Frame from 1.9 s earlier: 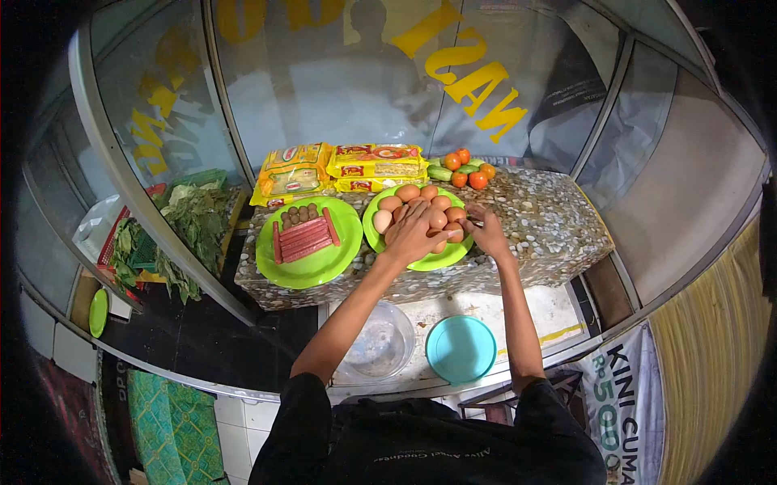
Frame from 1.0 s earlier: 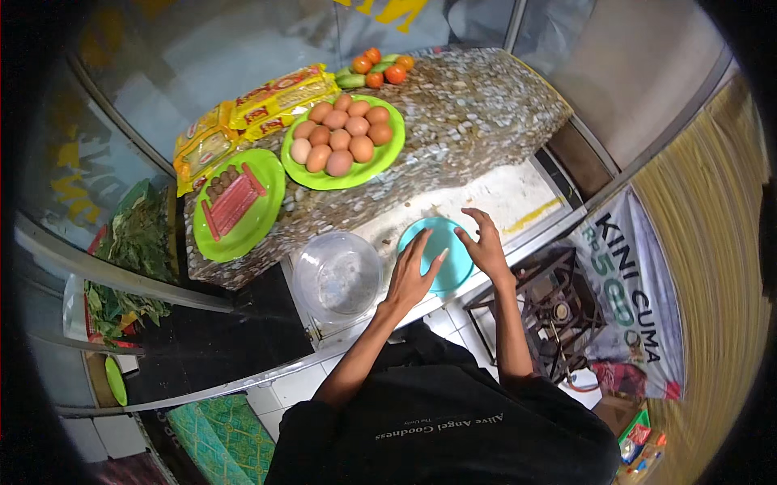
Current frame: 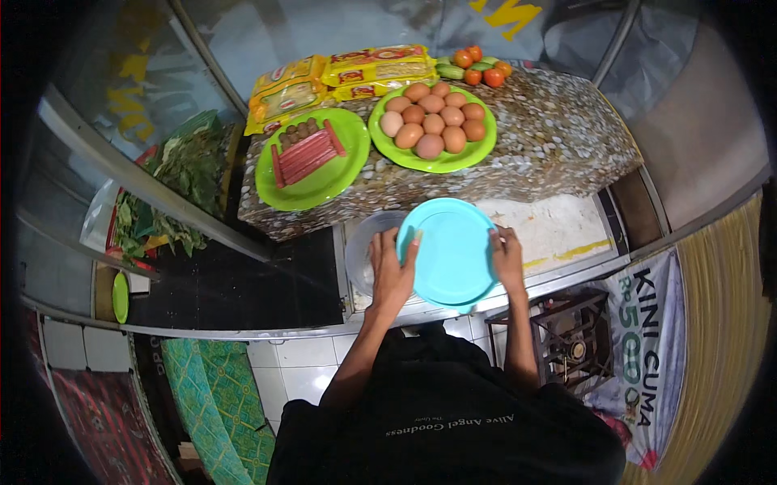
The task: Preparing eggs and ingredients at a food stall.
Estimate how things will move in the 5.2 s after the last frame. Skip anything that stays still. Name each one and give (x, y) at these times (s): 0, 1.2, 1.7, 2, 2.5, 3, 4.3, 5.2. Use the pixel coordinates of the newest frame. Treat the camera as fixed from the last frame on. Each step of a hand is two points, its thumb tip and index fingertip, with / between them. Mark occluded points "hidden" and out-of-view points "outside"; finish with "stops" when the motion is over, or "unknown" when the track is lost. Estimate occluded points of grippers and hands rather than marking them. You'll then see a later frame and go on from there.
turquoise round lid: (450, 252) (397, 259) (399, 266) (399, 267) (400, 266) (454, 340) outside outside
left hand: (415, 242)/(399, 231) (359, 227)/(353, 235) (364, 229)/(365, 236) (377, 221)/(370, 222) (378, 224)/(375, 226) (443, 289)/(438, 292) outside outside
right hand: (493, 230)/(490, 228) (423, 221)/(430, 219) (417, 220)/(431, 236) (417, 218)/(431, 237) (425, 228)/(443, 241) (507, 346)/(495, 354) outside outside

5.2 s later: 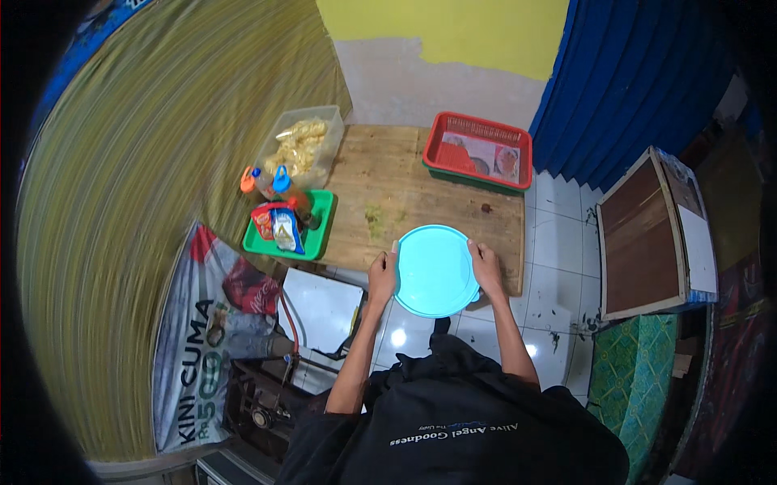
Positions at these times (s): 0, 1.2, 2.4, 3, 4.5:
turquoise round lid: (435, 270) (390, 183) stops
clear rectangular bin of crackers: (300, 148) (300, 148) (298, 145) (306, 142) (356, 127)
left hand: (393, 248)/(389, 268) (363, 188)/(363, 189) (320, 181)/(306, 192) (314, 184)/(305, 193) (307, 149)/(310, 156)
right hand: (471, 240)/(473, 253) (424, 197)/(430, 185) (352, 122)/(355, 116) (359, 116)/(358, 109) (408, 114)/(413, 127)

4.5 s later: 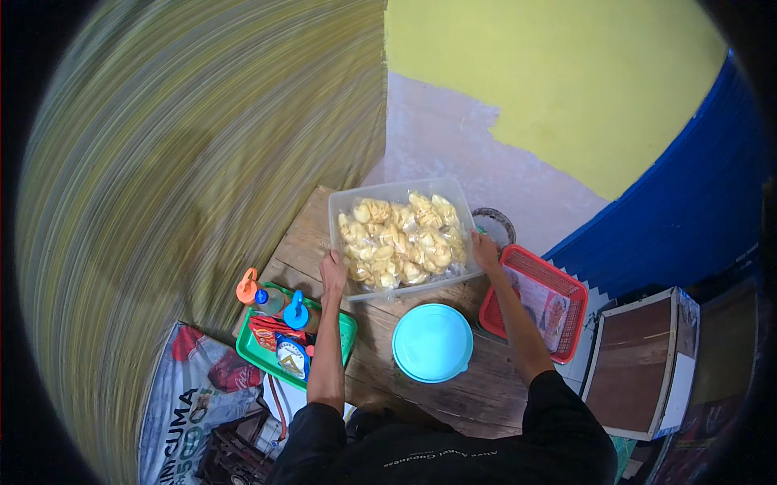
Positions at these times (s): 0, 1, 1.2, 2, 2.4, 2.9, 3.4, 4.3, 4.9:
clear rectangular bin of crackers: (404, 238) (383, 337) (325, 400) outside hidden hidden hidden hidden hidden
left hand: (333, 248)/(336, 253) (269, 364)/(286, 367) (239, 427)/(257, 429) outside unknown
right hand: (471, 228)/(472, 241) (482, 288)/(479, 304) (420, 327)/(421, 337) outside outside outside outside outside outside

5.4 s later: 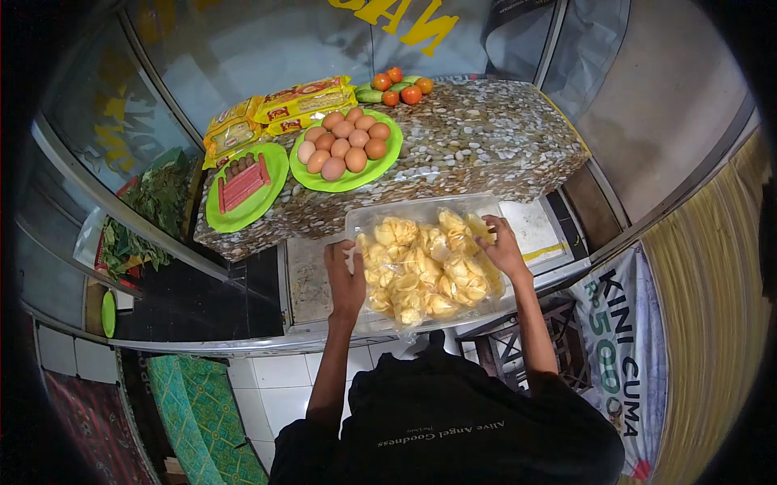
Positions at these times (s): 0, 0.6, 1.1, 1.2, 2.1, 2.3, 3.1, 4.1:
small bag of yellow crackers: (455, 230) (451, 220) (459, 173) (459, 166) (443, 97) (440, 91) (448, 86) (448, 86)
left hand: (358, 252)/(353, 248) (445, 235)/(438, 220) (475, 182)/(459, 164) (476, 171)/(459, 154) (454, 113)/(450, 102) (445, 111)/(443, 97) (450, 122)/(445, 106) (444, 275)/(444, 254)
right hand: (478, 236)/(487, 219) (474, 234)/(468, 226) (494, 191)/(504, 162) (487, 189)/(501, 150) (454, 102)/(457, 82) (447, 99)/(450, 80) (459, 106)/(468, 88) (458, 271)/(462, 249)

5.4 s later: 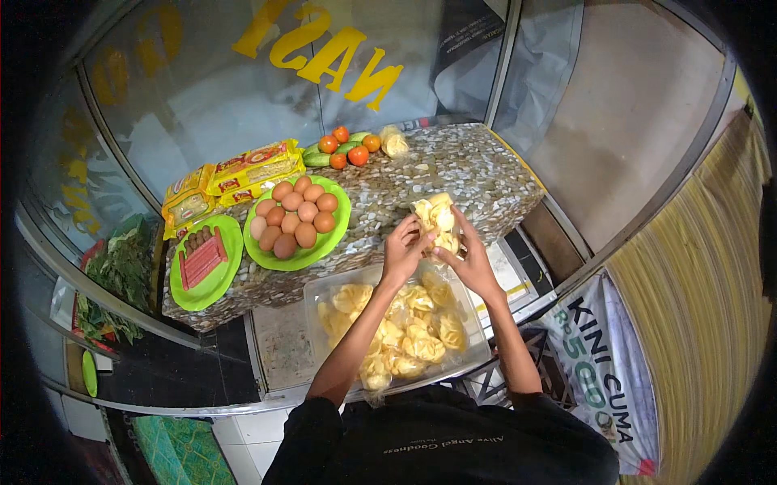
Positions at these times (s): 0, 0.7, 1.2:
small bag of yellow crackers: (438, 223) (419, 138) (409, 138)
left hand: (432, 232)/(417, 214) (394, 153)/(392, 138) (388, 156)/(388, 140)
right hand: (438, 246)/(454, 209) (418, 141)/(429, 123) (406, 146)/(416, 126)

